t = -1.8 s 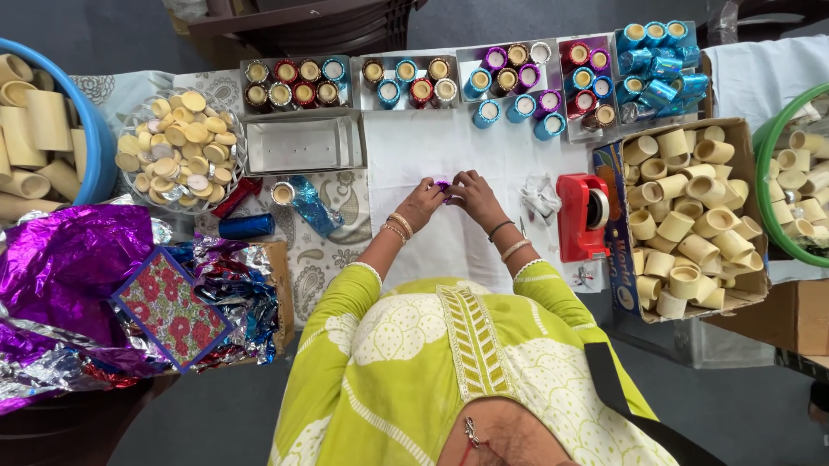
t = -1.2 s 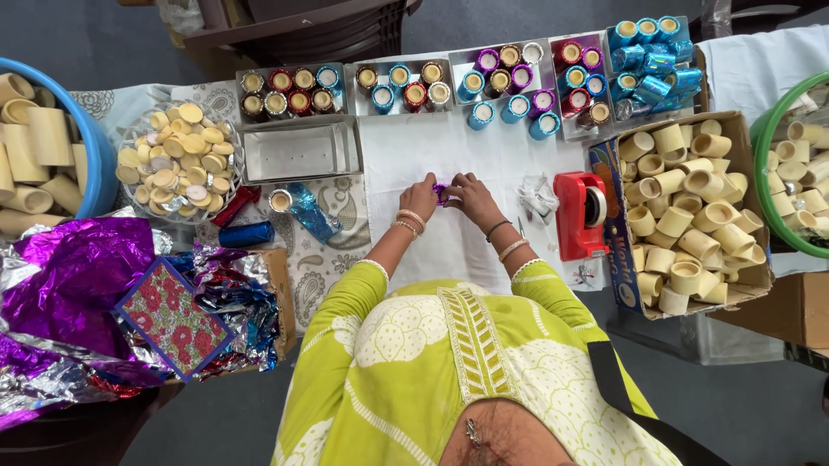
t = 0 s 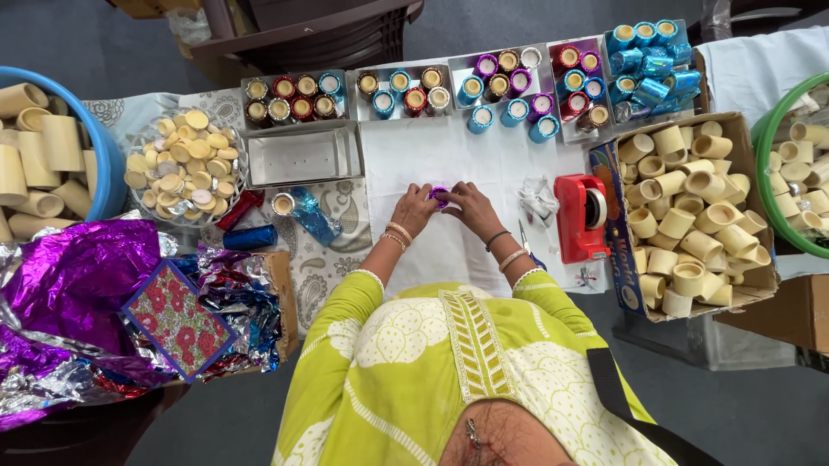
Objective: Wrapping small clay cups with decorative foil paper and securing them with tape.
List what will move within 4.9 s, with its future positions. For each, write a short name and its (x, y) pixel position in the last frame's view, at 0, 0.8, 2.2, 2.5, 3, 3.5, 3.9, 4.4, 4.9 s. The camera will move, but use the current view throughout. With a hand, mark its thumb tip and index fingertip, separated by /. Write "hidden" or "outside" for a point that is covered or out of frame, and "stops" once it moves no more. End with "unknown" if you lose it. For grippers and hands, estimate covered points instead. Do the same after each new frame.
left hand: (436, 208)/(437, 202) (425, 209)/(433, 189) (431, 205)/(442, 197) (427, 209)/(439, 195) (429, 211)/(433, 193) (425, 214)/(431, 192) (400, 224)/(400, 207) (353, 251)/(354, 238) (352, 254)/(353, 244)

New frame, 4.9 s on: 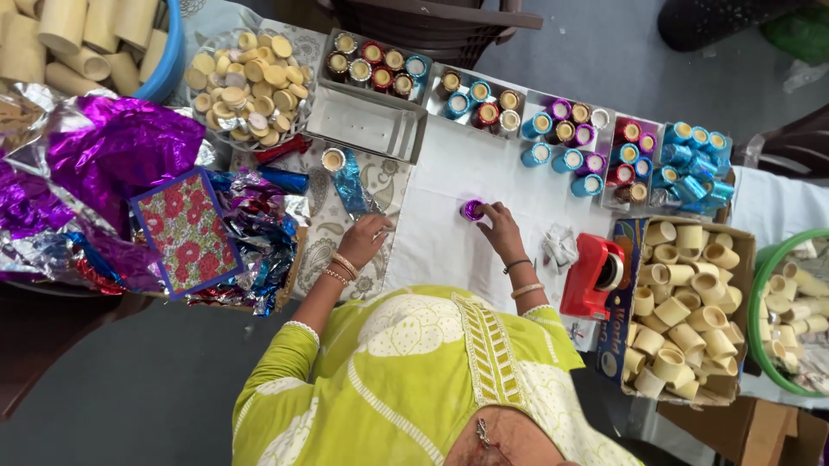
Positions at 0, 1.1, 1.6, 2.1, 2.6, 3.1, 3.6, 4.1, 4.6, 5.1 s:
purple foil-wrapped cup: (471, 210) (478, 225) (478, 225) (478, 225) (475, 218) (476, 216) (477, 215) (479, 217) (479, 217) (499, 217)
small round disc lid: hidden hidden (234, 121) (466, 219) (477, 216) (478, 214) (478, 215) (479, 216) (479, 216) (500, 215)
left hand: (384, 235)/(389, 225) (270, 142)/(268, 127) (264, 129)/(252, 116) (462, 239)/(468, 218) (469, 223)/(480, 212) (468, 216)/(474, 206) (465, 214)/(471, 202) (441, 214)/(441, 198) (434, 248)/(438, 221) (432, 247)/(436, 222)
right hand: (478, 225)/(478, 209) (490, 221)/(496, 215) (503, 253)/(502, 249) (497, 258)/(496, 256) (492, 255)/(490, 252) (492, 253)/(489, 251) (491, 253)/(489, 251) (490, 253)/(489, 251) (470, 240)/(490, 214) (483, 226)/(500, 207)

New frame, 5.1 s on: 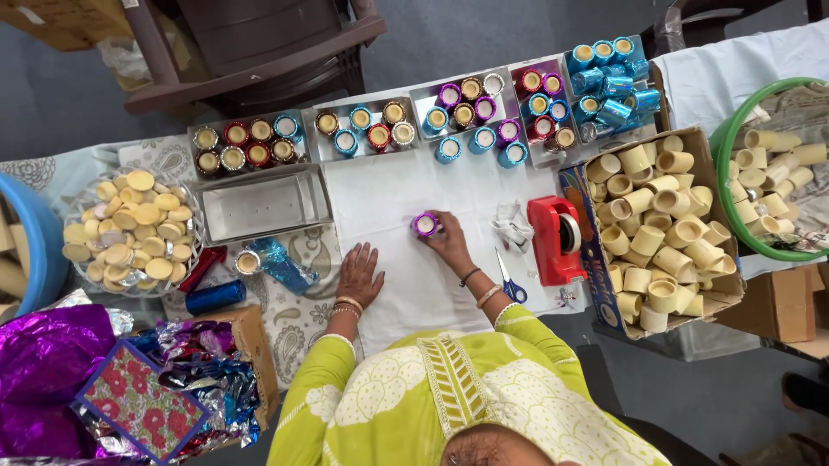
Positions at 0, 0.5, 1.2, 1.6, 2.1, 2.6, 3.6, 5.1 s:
purple foil-wrapped cup: (425, 225) (477, 164) (465, 156) (469, 148) stops
small round disc lid: (425, 224) (477, 161) (464, 155) (468, 145) stops
plain beige cup: hidden hidden hidden hidden hidden hidden (502, 216) (427, 225)
crumpled white rag: (512, 227) (512, 227) (512, 227) (512, 227) (512, 227) (512, 227) (512, 227) (470, 233)
left hand: (383, 272)/(376, 247) (380, 270)/(374, 247) (380, 271)/(374, 246) (380, 270)/(374, 246) (381, 270)/(375, 246) (378, 268)/(371, 244) (452, 272)/(446, 237) (432, 236)/(432, 222)
right hand: (418, 236)/(426, 211) (462, 170)/(482, 155) (455, 162)/(474, 148) (456, 153)/(479, 145) (457, 167)/(474, 158) (531, 220)/(541, 210) (528, 229)/(532, 219) (474, 223)/(469, 214)

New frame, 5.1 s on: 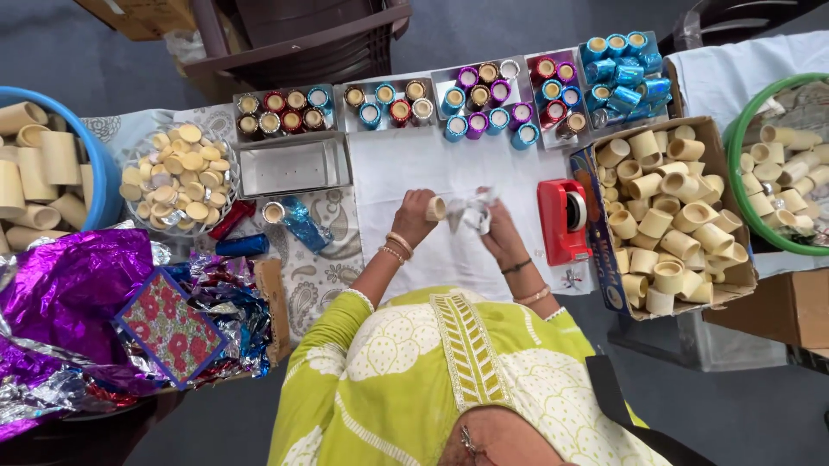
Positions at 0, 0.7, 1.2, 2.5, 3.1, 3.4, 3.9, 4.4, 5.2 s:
plain beige cup: (434, 208) (452, 220) (449, 199) (455, 218) (429, 202) (417, 200) stops
crumpled white rag: (471, 211) (461, 204) (446, 180) (470, 213) (536, 216) (533, 224) (525, 228) stops
blue and silver foil strip: (304, 224) (304, 224) (304, 224) (304, 224) (304, 224) (304, 224) (304, 224) (290, 226) (367, 231)
silver-rimmed foil-wrapped cup: (273, 211) (273, 211) (273, 211) (273, 211) (273, 211) (273, 211) (236, 218) (255, 209) (241, 212)
left hand: (435, 212)/(434, 198) (461, 228)/(453, 204) (448, 203)/(447, 203) (453, 230)/(458, 218) (427, 212)/(432, 195) (413, 236)/(414, 220) (285, 223)/(244, 217) (286, 207)/(254, 199) (341, 218)/(344, 198)
right hand: (477, 203)/(473, 194) (462, 197)/(456, 199) (462, 183)/(450, 175) (469, 199)/(456, 222) (539, 227)/(540, 209) (532, 235)/(535, 225) (459, 217)/(464, 218) (326, 237)/(318, 224) (399, 226)/(393, 214)

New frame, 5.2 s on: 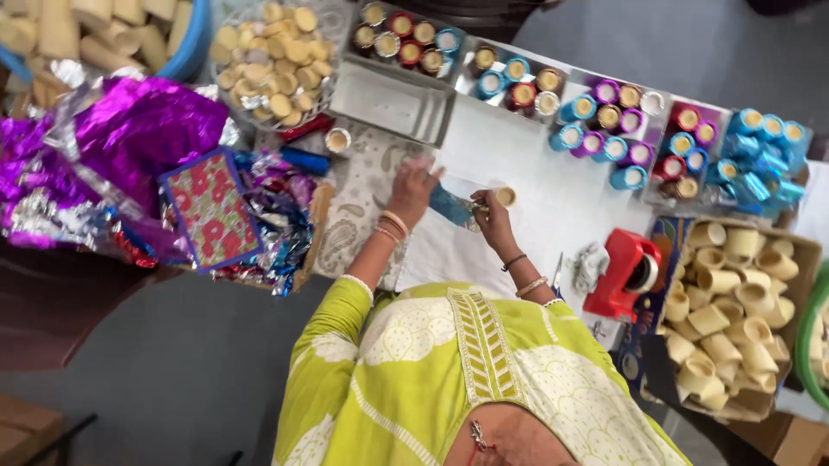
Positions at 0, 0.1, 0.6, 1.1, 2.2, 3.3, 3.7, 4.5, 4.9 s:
blue and silver foil strip: (452, 206) (459, 199) (487, 213) (490, 218) (504, 214) (503, 217) (496, 219) (493, 230) (495, 227)
left hand: (424, 181)/(435, 163) (442, 195)/(463, 181) (482, 218)/(493, 208) (488, 219)/(494, 214) (491, 220)/(503, 199) (500, 238)/(508, 235) (489, 245)/(500, 238) (482, 248)/(495, 223) (480, 260)/(497, 223)
right hand: (474, 210)/(475, 197) (482, 211)/(484, 199) (504, 222)/(508, 215) (508, 222)/(509, 217) (522, 217)/(522, 213) (532, 220)/(527, 215) (531, 229)/(534, 224) (528, 246)/(536, 246) (535, 244)/(539, 236)

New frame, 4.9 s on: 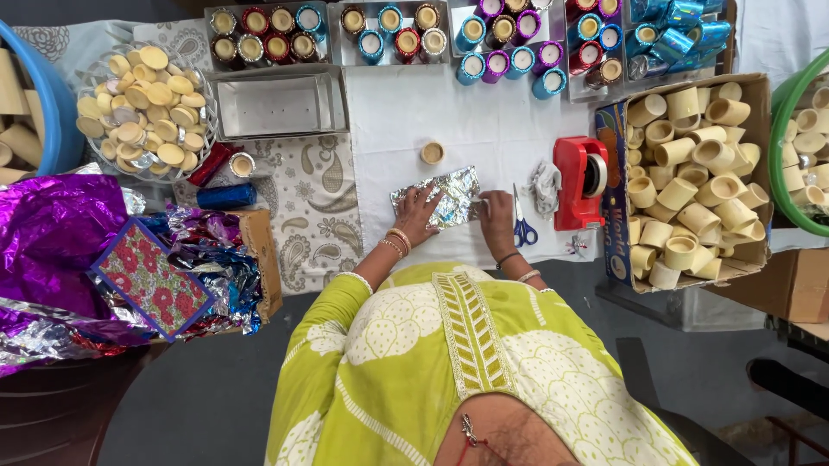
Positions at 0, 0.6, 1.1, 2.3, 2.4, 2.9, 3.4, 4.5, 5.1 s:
left hand: (437, 234)/(442, 193) (437, 237)/(443, 190) (434, 218)/(442, 191) (429, 231)/(441, 194) (428, 232)/(441, 194) (428, 232)/(441, 195) (427, 236)/(438, 193) (424, 227)/(429, 202) (435, 227)/(423, 203)
right hand: (483, 205)/(483, 196) (456, 217)/(456, 211) (460, 220)/(456, 213) (478, 202)/(478, 199) (476, 202)/(476, 199) (478, 198)/(483, 194) (465, 209)/(460, 194) (468, 196)/(468, 184) (438, 164)/(448, 139)

